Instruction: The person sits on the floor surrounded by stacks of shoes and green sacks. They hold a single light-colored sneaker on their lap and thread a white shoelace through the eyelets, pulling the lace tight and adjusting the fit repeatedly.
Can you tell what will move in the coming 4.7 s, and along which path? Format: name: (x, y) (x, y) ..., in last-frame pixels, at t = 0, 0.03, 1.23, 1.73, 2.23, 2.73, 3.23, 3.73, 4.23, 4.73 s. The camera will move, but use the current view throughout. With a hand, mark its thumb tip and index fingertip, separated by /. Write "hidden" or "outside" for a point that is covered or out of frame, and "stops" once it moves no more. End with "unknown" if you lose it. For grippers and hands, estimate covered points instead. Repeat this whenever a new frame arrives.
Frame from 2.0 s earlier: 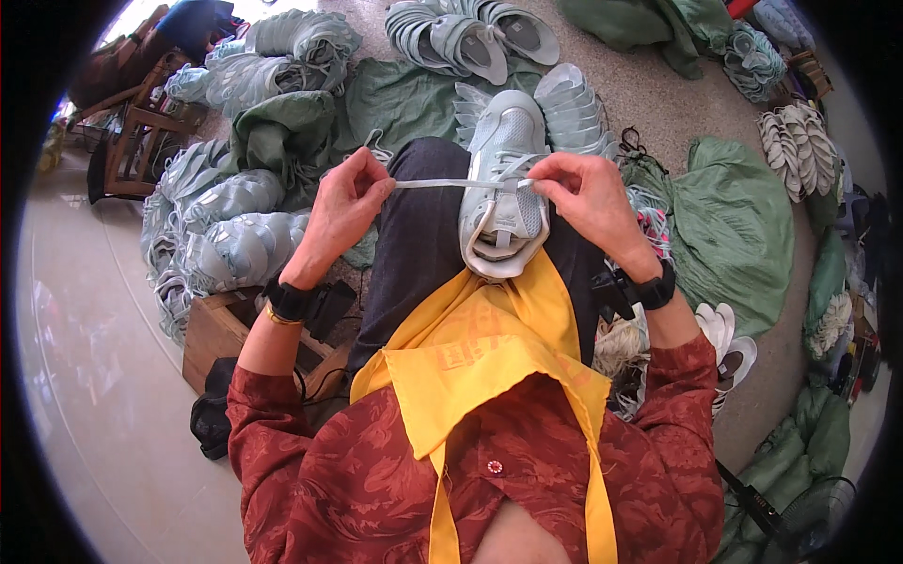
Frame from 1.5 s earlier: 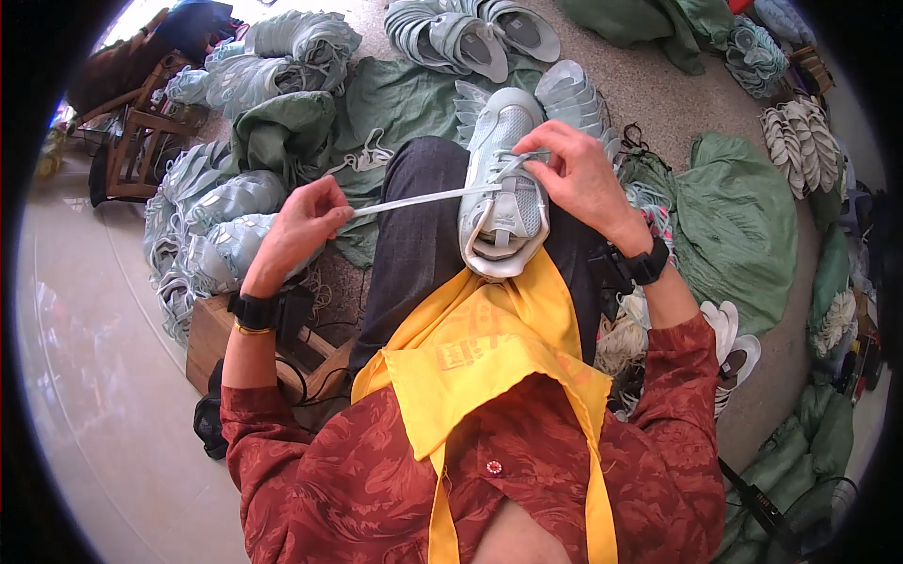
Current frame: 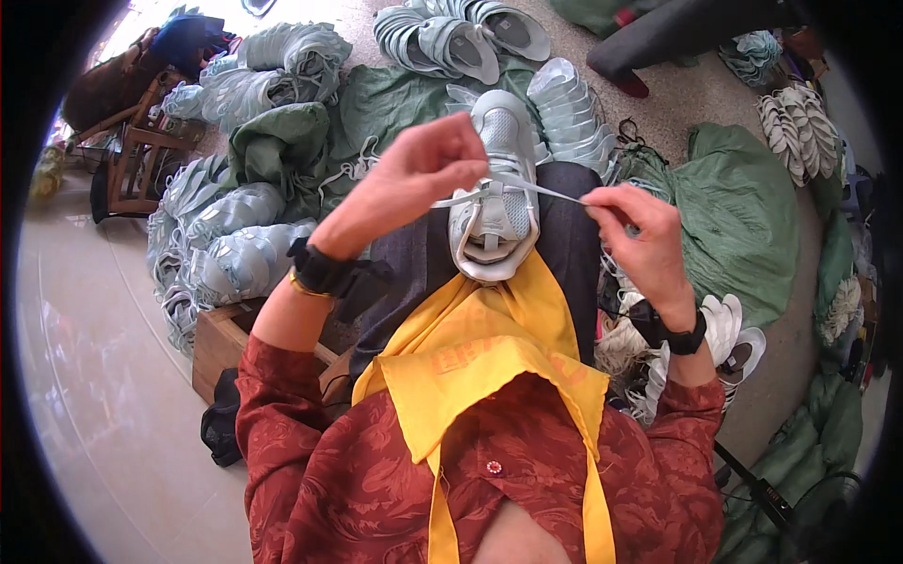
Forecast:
left hand: (491, 168)/(483, 168) (481, 163)/(472, 163) (478, 209)/(484, 195) (474, 200)/(470, 202) (477, 201)/(468, 198) (476, 197)/(467, 197) (475, 198)/(466, 198) (480, 198)/(475, 198) (488, 194)/(485, 194) (490, 193)/(490, 193)
right hand: (592, 207)/(589, 196) (600, 209)/(597, 199) (514, 220)/(517, 210) (504, 215)/(520, 199) (501, 214)/(518, 200) (505, 203)/(517, 196) (512, 241)/(506, 213) (527, 233)/(520, 212) (528, 200)/(524, 184) (522, 189)/(523, 185)

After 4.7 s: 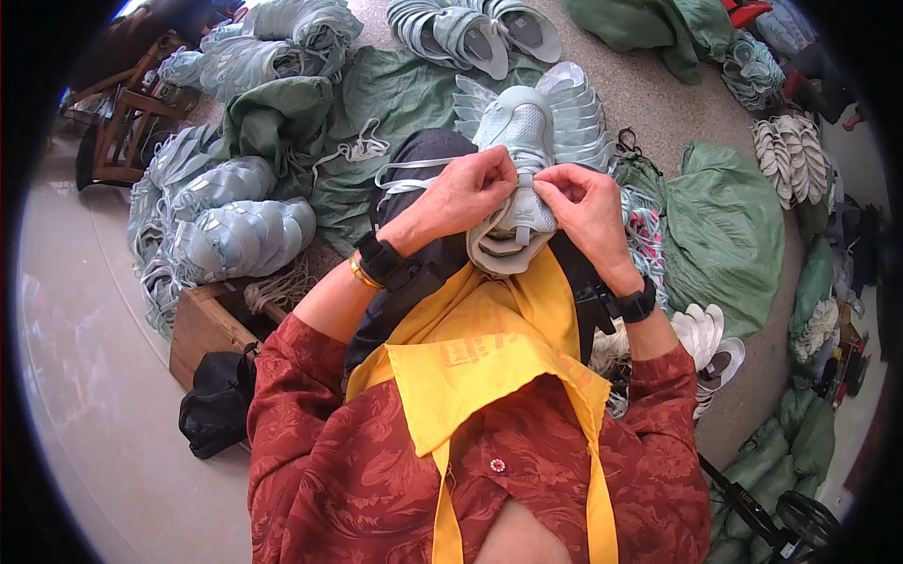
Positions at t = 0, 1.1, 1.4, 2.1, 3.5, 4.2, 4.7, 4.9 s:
left hand: (506, 186)/(506, 187) (502, 182)/(497, 179) (476, 175)/(476, 166) (495, 178)/(498, 166) (440, 197)/(434, 189) (263, 181)/(256, 180) (209, 180)/(202, 180) (204, 180)/(197, 178)
right hand: (539, 186)/(539, 182) (564, 183)/(561, 184) (668, 200)/(661, 193) (757, 274)/(753, 263) (593, 211)/(592, 205) (700, 258)/(698, 251) (703, 264)/(700, 259) (698, 269)/(695, 267)

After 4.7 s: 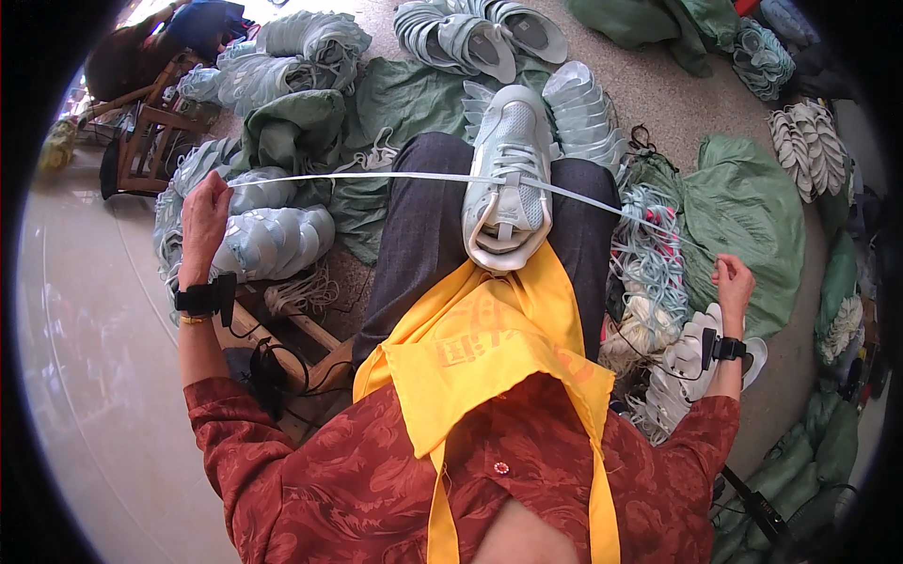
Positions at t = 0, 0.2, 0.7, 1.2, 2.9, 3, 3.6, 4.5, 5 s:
left hand: (227, 189)/(220, 189) (222, 189)/(215, 188) (239, 47)/(238, 47) (446, 215)/(439, 211) (477, 187)/(468, 184) (479, 187)/(470, 185) (482, 187)/(469, 184) (484, 187)/(475, 181) (483, 206)/(478, 187)
right hand: (721, 261)/(718, 255) (716, 266)/(713, 264) (718, 180)/(710, 181) (561, 199)/(560, 198) (552, 196)/(558, 192) (553, 196)/(557, 191) (547, 193)/(550, 190) (554, 201)/(557, 185) (549, 197)/(552, 192)

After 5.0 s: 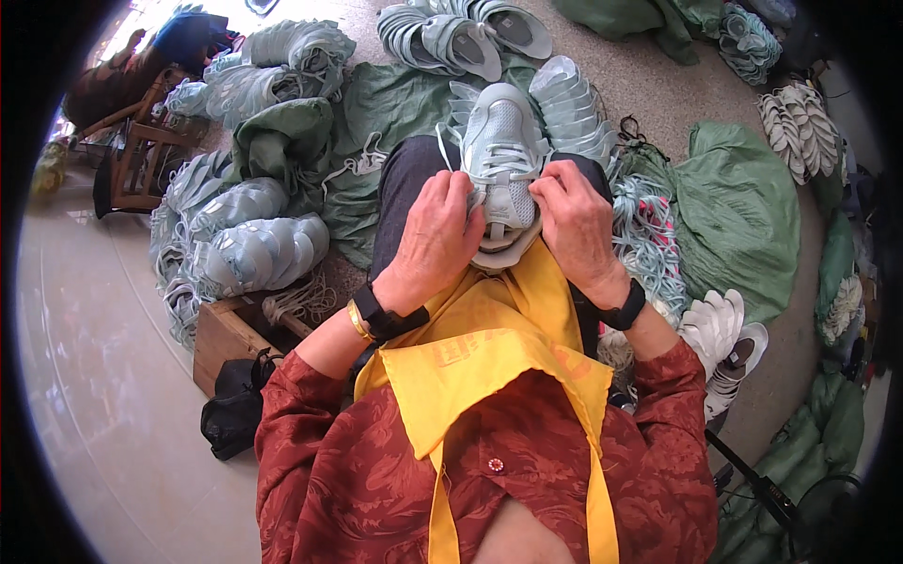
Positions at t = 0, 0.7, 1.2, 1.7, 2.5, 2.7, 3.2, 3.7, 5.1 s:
left hand: (475, 206)/(469, 187) (468, 208)/(470, 189) (466, 206)/(467, 188) (484, 165)/(474, 156) (485, 158)/(474, 162) (486, 159)/(476, 163) (483, 159)/(474, 161) (480, 159)/(474, 161) (476, 157)/(471, 159)
right hand: (540, 193)/(543, 188) (485, 197)/(488, 191) (507, 222)/(511, 223) (529, 248)/(531, 244) (545, 245)/(546, 242) stops

